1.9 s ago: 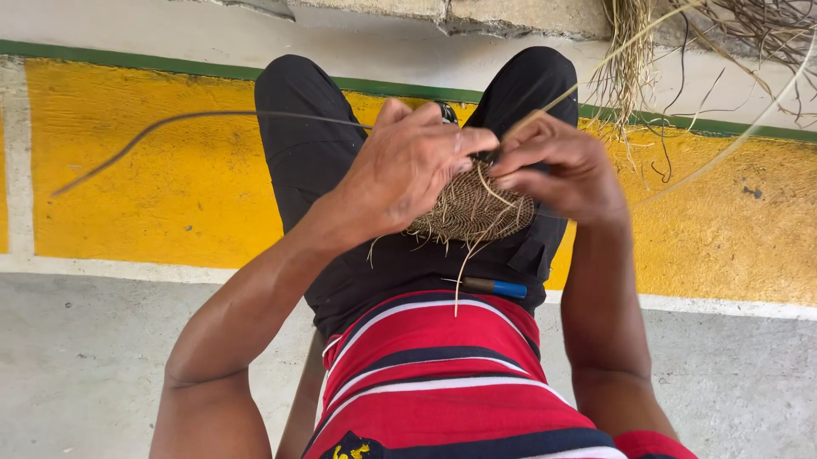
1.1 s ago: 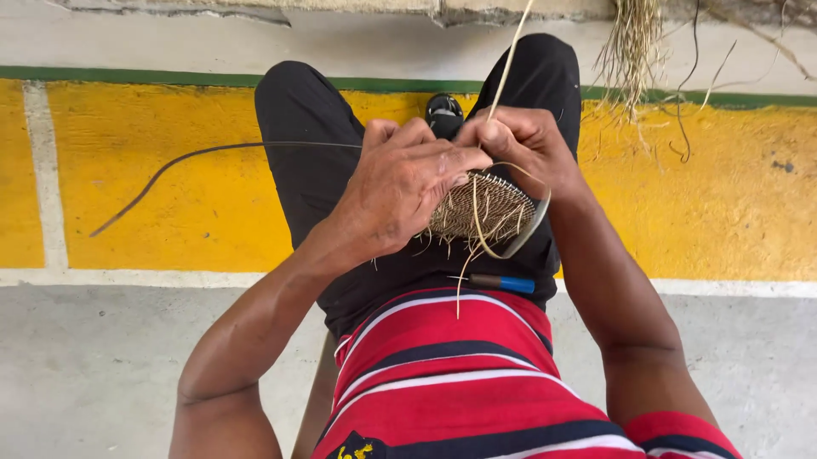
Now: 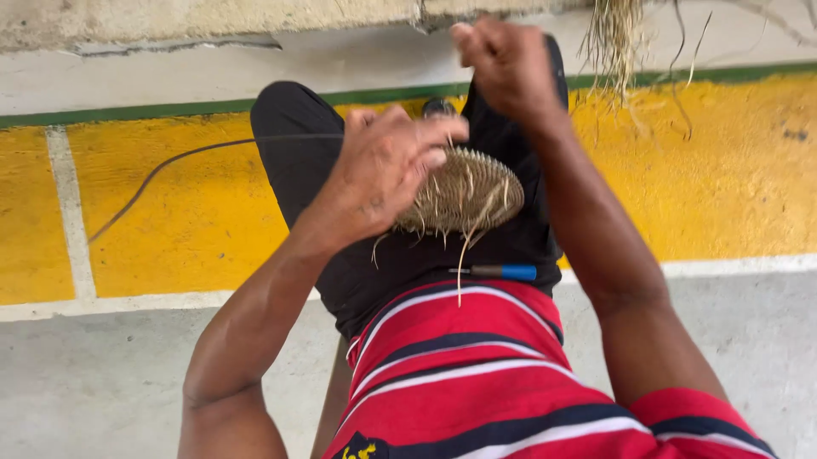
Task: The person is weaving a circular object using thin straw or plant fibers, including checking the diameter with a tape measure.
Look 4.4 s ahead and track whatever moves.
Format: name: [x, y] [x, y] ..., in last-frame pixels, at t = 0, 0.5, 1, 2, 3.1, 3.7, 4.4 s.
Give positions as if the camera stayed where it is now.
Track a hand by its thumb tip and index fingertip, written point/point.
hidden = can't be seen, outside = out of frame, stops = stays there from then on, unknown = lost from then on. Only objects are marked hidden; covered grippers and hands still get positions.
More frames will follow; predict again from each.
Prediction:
round woven straw disc: [453, 191] [441, 141] [453, 159] [428, 155] [443, 160] stops
blue-handled awl: [500, 272] [501, 276] [488, 200] [487, 193] [474, 193] [470, 194] [465, 206]
pale straw weaving strand: [453, 138] [354, 75] stops
left hand: [443, 153]/[459, 135] [437, 129]/[430, 105] [445, 168]/[433, 146] [411, 179]/[385, 153] [443, 172]/[426, 160] [442, 173]/[427, 161] [439, 178]/[428, 162]
right hand: [476, 34]/[487, 66] [500, 286]/[497, 260] [481, 211]/[472, 178] [486, 187]/[470, 158] [472, 205]/[457, 168] [465, 204]/[453, 170] [467, 206]/[448, 177]

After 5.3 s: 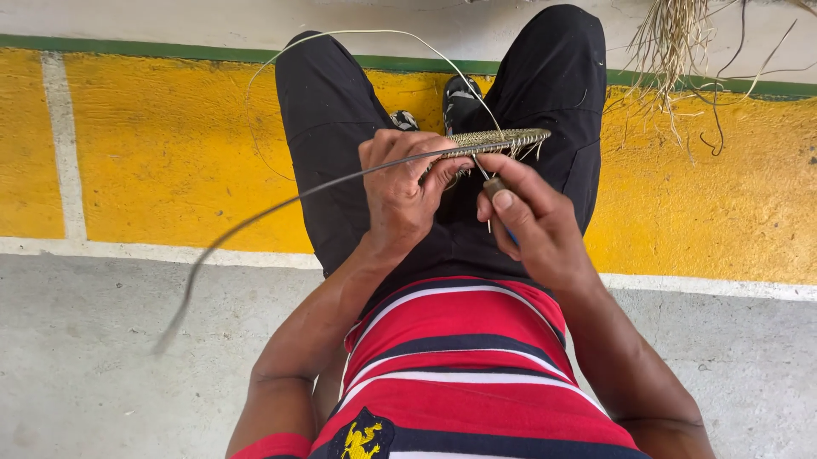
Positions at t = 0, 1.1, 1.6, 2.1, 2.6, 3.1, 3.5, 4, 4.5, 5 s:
blue-handled awl: [500, 201] [492, 192] [491, 194] [502, 198] [496, 193] [493, 195] [490, 191] [486, 192] stops
left hand: [469, 164]/[459, 146] [467, 160]/[459, 139] [465, 163]/[457, 145] [474, 184]/[461, 136] [463, 163]/[452, 144] [465, 161]/[452, 142] [466, 163]/[458, 143] [459, 165]/[454, 143] stops
right hand: [502, 198]/[480, 165] [496, 198]/[478, 162] [492, 199]/[478, 161] [503, 187]/[486, 157] [492, 197]/[482, 159] [490, 200]/[481, 161] [495, 196]/[477, 161] [490, 199]/[472, 166] [485, 198]/[470, 168] [479, 202]/[470, 168]

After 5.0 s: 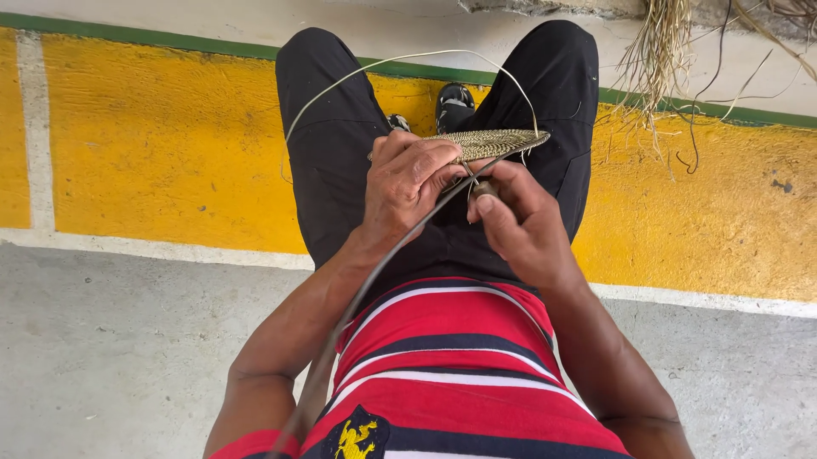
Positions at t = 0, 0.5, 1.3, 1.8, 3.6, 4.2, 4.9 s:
round woven straw disc: [472, 145] [473, 146] [481, 130] [471, 155] [471, 159] [480, 174] [486, 184]
blue-handled awl: [486, 194] [493, 203] [509, 262] [515, 253] stops
pale straw weaving strand: [421, 54] [421, 54] [421, 54] [421, 54] hidden [465, 38] [587, 49]
left hand: [466, 168]/[459, 148] [466, 167]/[462, 146] [449, 79]/[436, 69] [420, 117]/[413, 107] [500, 100]/[508, 99] [521, 118]/[516, 113] [503, 156]/[496, 133]
right hand: [483, 202]/[476, 168] [477, 209]/[478, 166] [505, 265]/[503, 245] [535, 130]/[542, 113] unknown

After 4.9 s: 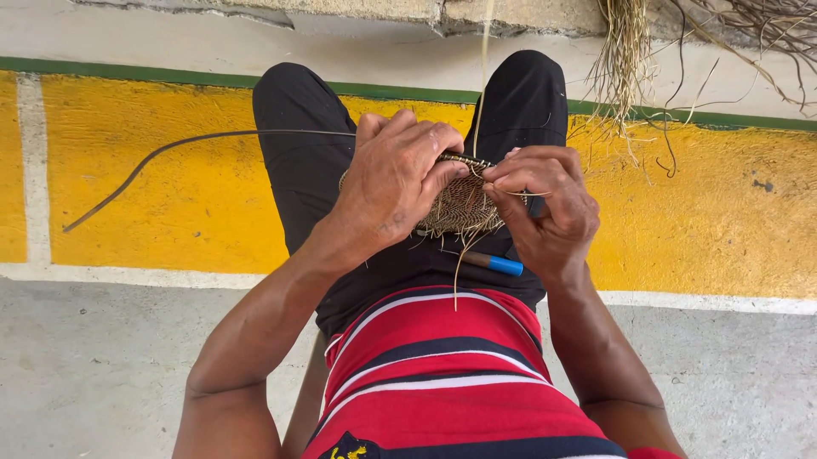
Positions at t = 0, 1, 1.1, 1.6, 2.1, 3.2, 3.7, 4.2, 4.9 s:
round woven straw disc: [453, 200] [449, 206] [448, 207] [466, 227] [470, 232] [459, 211] [464, 205] stops
pale straw weaving strand: [484, 77] [477, 92] [475, 86] [473, 275] [489, 300] [448, 87] [570, 181] [539, 211] [470, 99]
left hand: [466, 173]/[458, 152] [459, 179]/[456, 162] [458, 183]/[457, 165] [458, 223]/[459, 198] [462, 231]/[463, 204] [457, 193]/[464, 165] [471, 183]/[473, 169] [464, 187]/[486, 172] [470, 184]/[486, 171]
right hand: [482, 185]/[500, 185] [468, 188]/[480, 182] [468, 197]/[477, 185] [474, 197]/[463, 203] [474, 196]/[464, 210] [493, 43]/[493, 51] [505, 129]/[507, 128] [461, 122]/[470, 144] [462, 84]/[479, 116]

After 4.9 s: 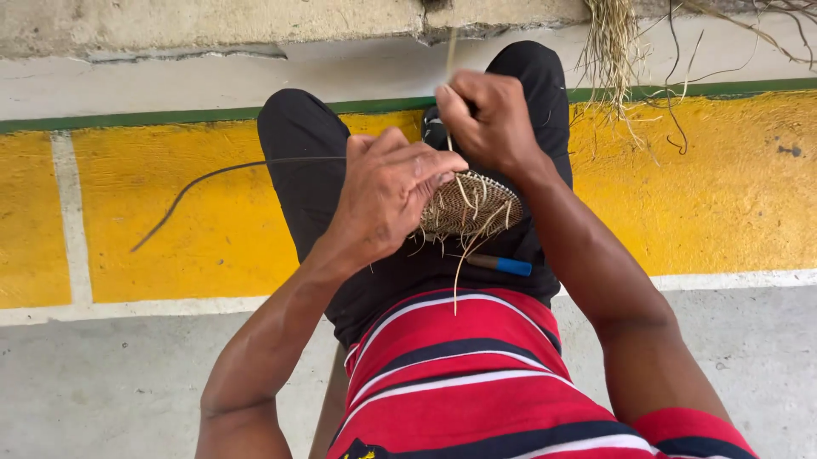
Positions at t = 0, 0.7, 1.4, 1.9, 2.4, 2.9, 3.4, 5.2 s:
round woven straw disc: [454, 204] [442, 197] [437, 194] [436, 198] [439, 203] [453, 235] [463, 225] [442, 204]
pale straw weaving strand: [449, 102] [424, 87] [391, 68] [533, 155] [568, 133] [636, 272] [447, 104] hidden
left hand: [455, 186]/[468, 171] [448, 155]/[452, 130] [457, 125]/[455, 124] [450, 166]/[453, 139] [442, 169]/[454, 133] [437, 219]/[469, 180] [445, 214]/[470, 182] [442, 162]/[452, 147]

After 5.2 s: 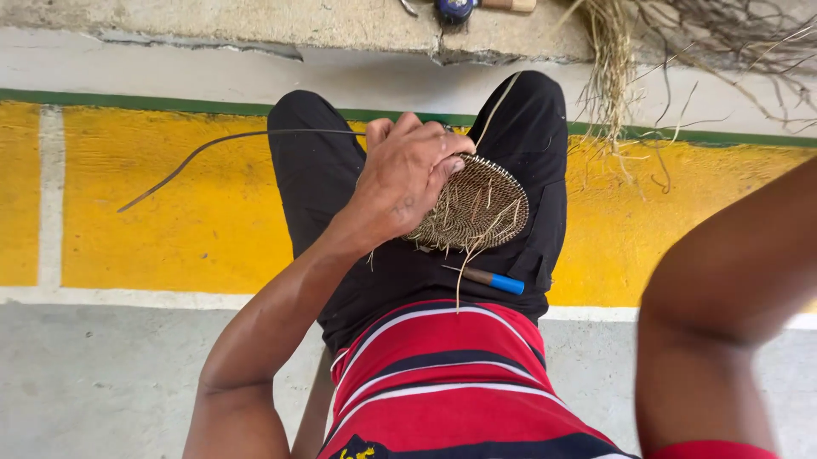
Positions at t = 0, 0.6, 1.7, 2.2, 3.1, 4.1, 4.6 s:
round woven straw disc: [456, 203] [448, 197] [458, 219] [460, 210] [456, 199] [448, 198] [441, 206]
pale straw weaving strand: hidden [494, 94] [480, 135] [513, 164] [443, 59] [511, 63] [501, 119]
left hand: [462, 163]/[473, 150] [459, 160]/[473, 137] [454, 188]/[485, 156] [469, 183]/[469, 170] [458, 169]/[466, 157] [454, 151]/[470, 133] [453, 159]/[477, 129]

